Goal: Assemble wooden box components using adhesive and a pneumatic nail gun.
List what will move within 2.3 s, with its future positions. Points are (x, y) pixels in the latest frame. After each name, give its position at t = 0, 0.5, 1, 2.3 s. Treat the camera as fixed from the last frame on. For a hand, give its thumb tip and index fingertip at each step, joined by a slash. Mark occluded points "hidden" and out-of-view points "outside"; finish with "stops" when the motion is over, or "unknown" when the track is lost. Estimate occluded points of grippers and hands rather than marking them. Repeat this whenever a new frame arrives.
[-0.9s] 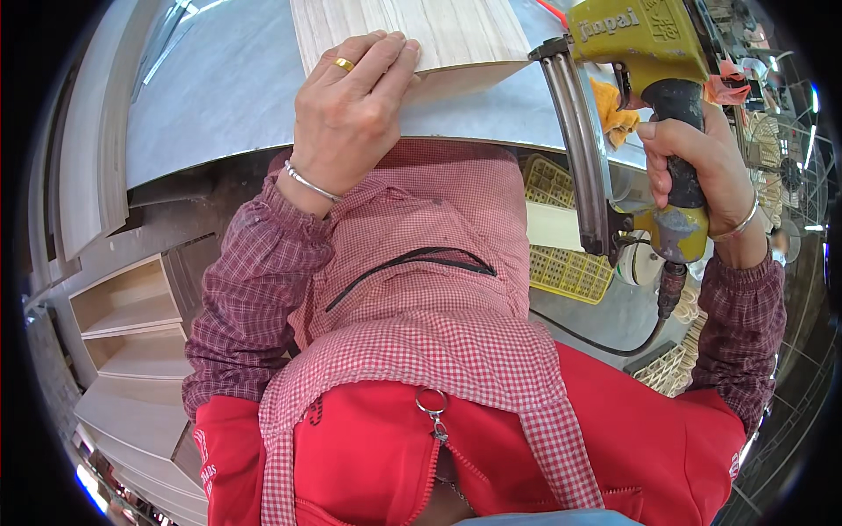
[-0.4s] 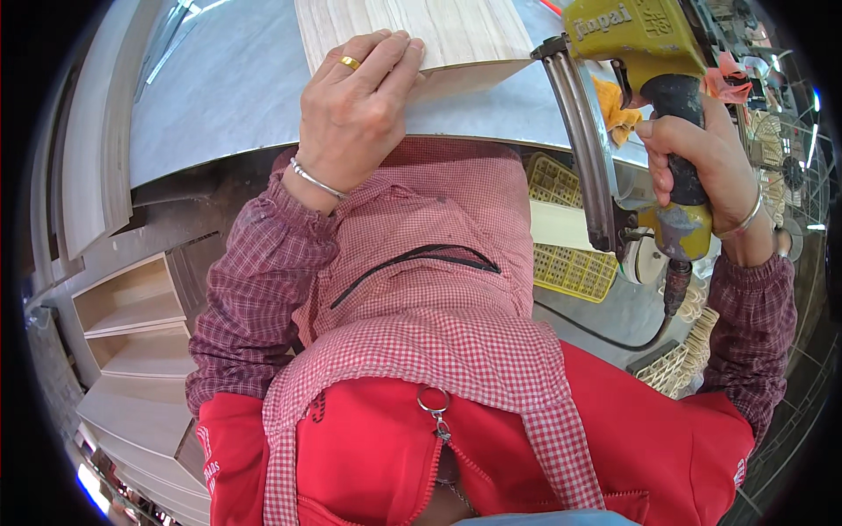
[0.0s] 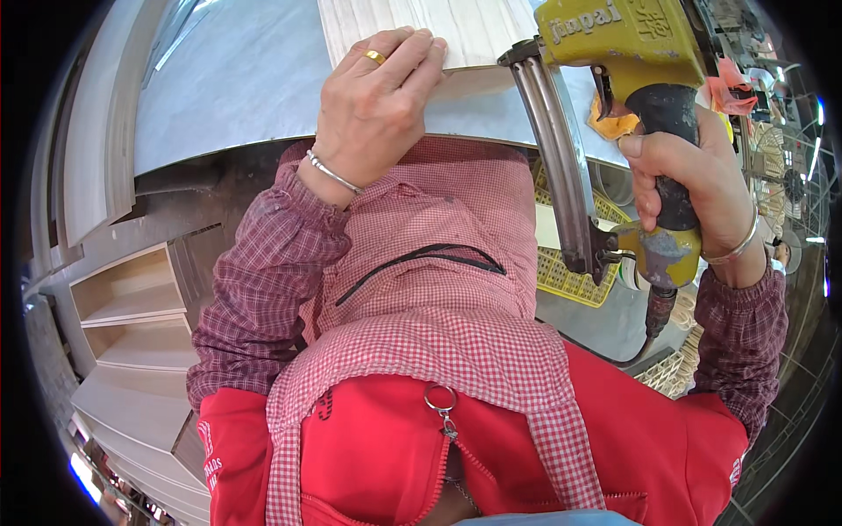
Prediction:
yellow pneumatic nail gun: (626, 105) (617, 105) (613, 106) (604, 88)
left hand: (429, 66)/(439, 50) (422, 70)/(445, 45) (411, 72)/(427, 45) (395, 71)/(387, 53)
right hand: (635, 145)/(618, 134) (623, 146)/(609, 137) (616, 151)/(606, 140) (611, 144)/(602, 140)

